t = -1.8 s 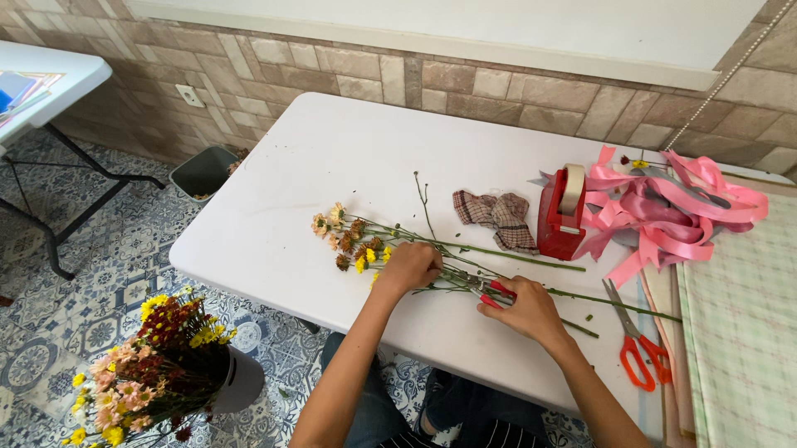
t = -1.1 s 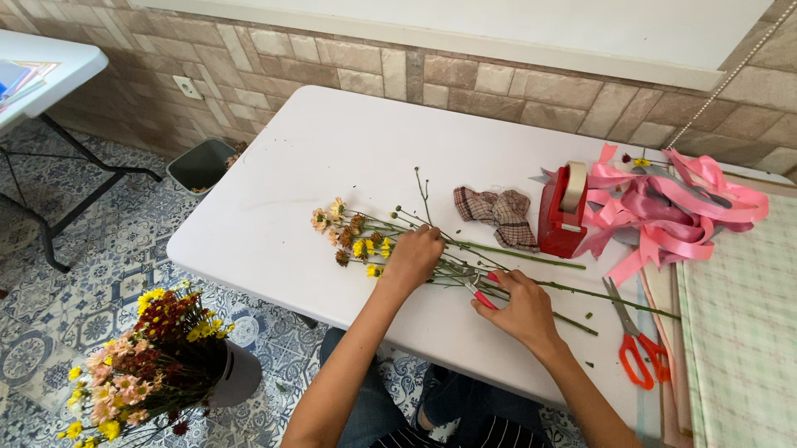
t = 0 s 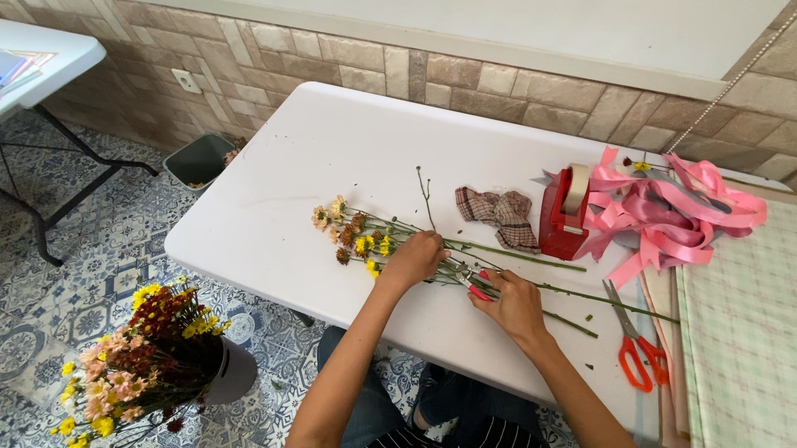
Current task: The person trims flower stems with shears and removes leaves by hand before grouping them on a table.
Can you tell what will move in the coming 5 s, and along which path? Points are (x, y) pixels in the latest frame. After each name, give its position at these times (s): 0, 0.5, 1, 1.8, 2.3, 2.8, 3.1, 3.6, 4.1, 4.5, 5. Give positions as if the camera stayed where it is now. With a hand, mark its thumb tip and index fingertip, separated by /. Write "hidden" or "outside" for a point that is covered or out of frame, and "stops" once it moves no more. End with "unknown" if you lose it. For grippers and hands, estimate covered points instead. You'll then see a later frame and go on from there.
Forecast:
red-handled pruning shears: (474, 283) (492, 282) (483, 291) (468, 294) (465, 288) (480, 290) stops
left hand: (447, 252)/(438, 254) (419, 236)/(418, 230) (426, 263)/(412, 274) (436, 260)/(434, 258) (438, 259)/(436, 259) (424, 265)/(420, 264) (430, 263)/(427, 254) (433, 263)/(425, 252) (431, 256)/(426, 257) (431, 257)/(427, 259) (427, 266)/(433, 262)
right hand: (472, 296)/(486, 272) (482, 297)/(499, 275) (475, 308)/(493, 281) (462, 314)/(481, 283) (463, 306)/(478, 282) (471, 309)/(490, 284) (475, 305)/(497, 280) (471, 304)/(490, 279) (474, 300)/(493, 274) (473, 301)/(494, 277) (469, 296)/(486, 283)

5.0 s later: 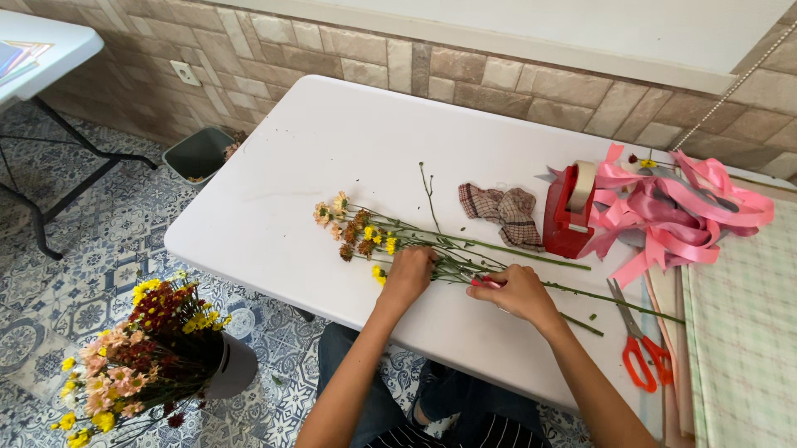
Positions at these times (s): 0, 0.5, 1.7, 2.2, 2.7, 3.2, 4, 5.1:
red-handled pruning shears: (482, 283) (486, 270) (493, 280) (478, 271) (471, 266) (472, 267) (470, 270) (467, 264)
left hand: (429, 263)/(435, 259) (435, 256)/(441, 247) (425, 229)/(427, 208) (429, 248)/(429, 243) (432, 243)/(435, 241) (428, 237)/(422, 247) (425, 246)/(422, 244) (436, 240)/(428, 238)
right hand: (471, 294)/(489, 282) (471, 283)/(492, 273) (479, 295)/(498, 280) (469, 291)/(492, 267) (465, 282)/(486, 257) (469, 283)/(486, 260) (464, 285)/(485, 265) (462, 279)/(483, 256)

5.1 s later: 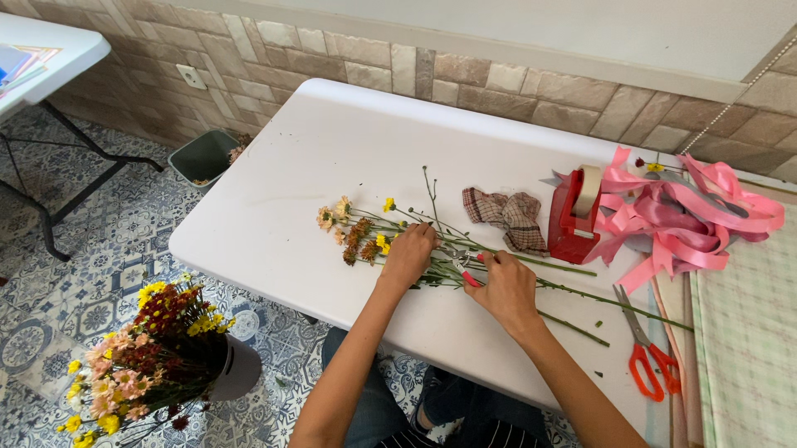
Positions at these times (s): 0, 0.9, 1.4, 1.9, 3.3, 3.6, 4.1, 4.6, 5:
red-handled pruning shears: (470, 268) (468, 265) (467, 265) (468, 264) (480, 272) (480, 271) (483, 269) (482, 273) (484, 284)
rust-brown flower stem: (453, 277) (453, 277) (453, 277) (453, 277) (457, 270) (458, 268) (459, 264) stops
left hand: (438, 243)/(430, 241) (438, 239)/(430, 241) (438, 238)/(430, 242) (436, 234)/(430, 240) (435, 271)/(439, 271) (437, 267)/(441, 267) (431, 275)/(422, 269) (440, 263)/(435, 259) (443, 268)/(439, 269)
right hand: (464, 282)/(486, 259) (467, 280)/(482, 255) (466, 280)/(480, 253) (464, 278)/(480, 254) (473, 287)/(494, 267) (474, 285)/(495, 264) (476, 282)/(496, 260) (475, 288)/(496, 264) (470, 298)/(487, 286)

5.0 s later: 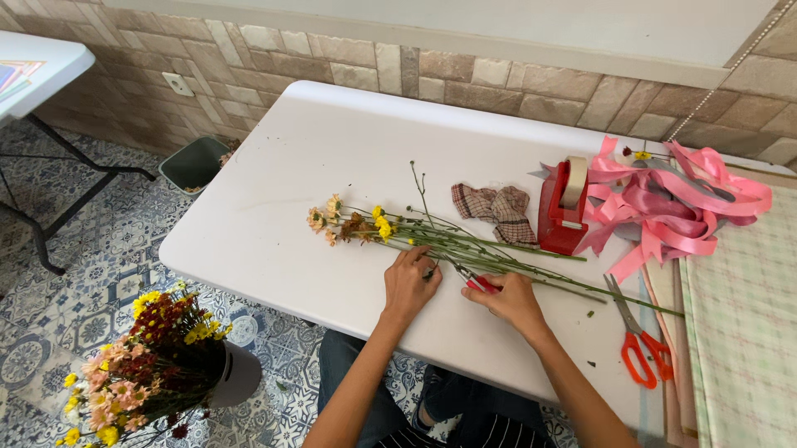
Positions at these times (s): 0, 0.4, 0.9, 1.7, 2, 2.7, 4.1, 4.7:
red-handled pruning shears: (477, 281) (478, 283) (500, 287) (493, 286) (484, 287) (494, 267) (491, 253) (501, 260)
left hand: (436, 267)/(432, 268) (420, 274)/(420, 272) (424, 229)/(426, 230) (434, 246)/(435, 248) (429, 256)/(432, 254) (456, 236)/(454, 226) (443, 234)/(436, 235) (443, 220)/(432, 226)
right hand: (463, 295)/(480, 283) (466, 301)/(485, 284) (488, 303)/(509, 285) (483, 302)/(502, 282) (472, 303)/(488, 283) (481, 280)/(506, 266) (479, 268)/(499, 251) (489, 273)/(510, 258)

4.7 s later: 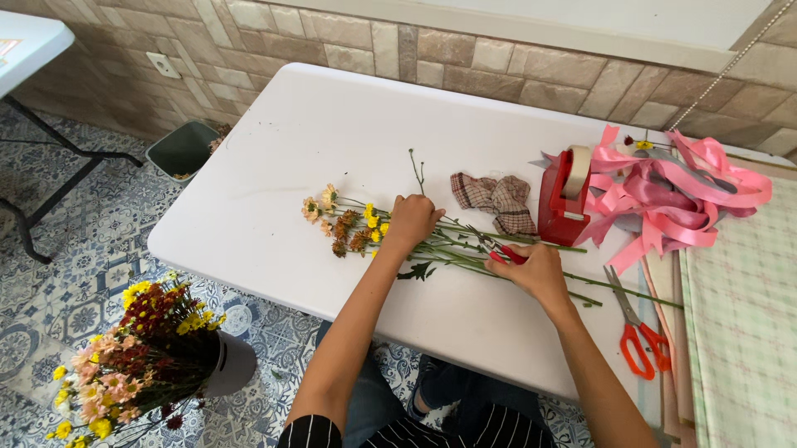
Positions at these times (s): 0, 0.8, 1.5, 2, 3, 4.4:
red-handled pruning shears: (501, 253) (469, 238) (478, 235) (510, 258) (566, 274) (537, 285)
long yellow flower stem: (463, 244) (461, 245) (458, 241) (459, 241) (483, 235) (464, 254)
left hand: (442, 211)/(431, 217) (443, 209)/(436, 215) (423, 190)/(425, 192) (410, 202)/(410, 198) (461, 228)/(461, 227) (477, 247)/(475, 247)
right hand: (489, 265)/(510, 250) (462, 255)/(486, 236) (468, 253)/(494, 232) (498, 271)/(524, 255) (547, 288)/(583, 271) (523, 300)/(550, 278)

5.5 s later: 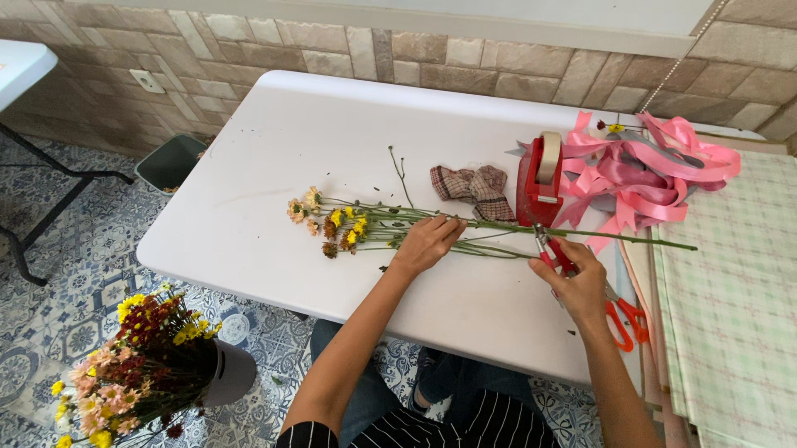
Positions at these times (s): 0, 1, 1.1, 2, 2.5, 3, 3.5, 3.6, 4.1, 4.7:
red-handled pruning shears: (549, 250) (542, 263) (541, 262) (540, 262) (558, 281) (566, 283) (582, 278) (576, 279) (570, 286) (567, 283)
long yellow flower stem: (455, 223) (444, 253) (443, 253) (444, 251) (446, 247) (448, 253) (445, 237) (441, 231) stops
left hand: (463, 228)/(462, 228) (475, 272)/(475, 262) (476, 272)/(475, 261) (475, 248)/(470, 247) (489, 231)/(480, 231) (510, 269)/(516, 257) (504, 248)/(509, 248) (501, 250)/(501, 251) (523, 253)/(521, 252) (516, 249)/(525, 250)
right hand: (530, 262)/(553, 240) (524, 278)/(542, 260) (523, 276)/(543, 258) (522, 278)/(543, 257) (545, 301)/(579, 276) (557, 304)/(588, 278) (566, 300)/(600, 271) (564, 302)/(595, 275) (563, 307)/(591, 276) (567, 303)/(587, 273)

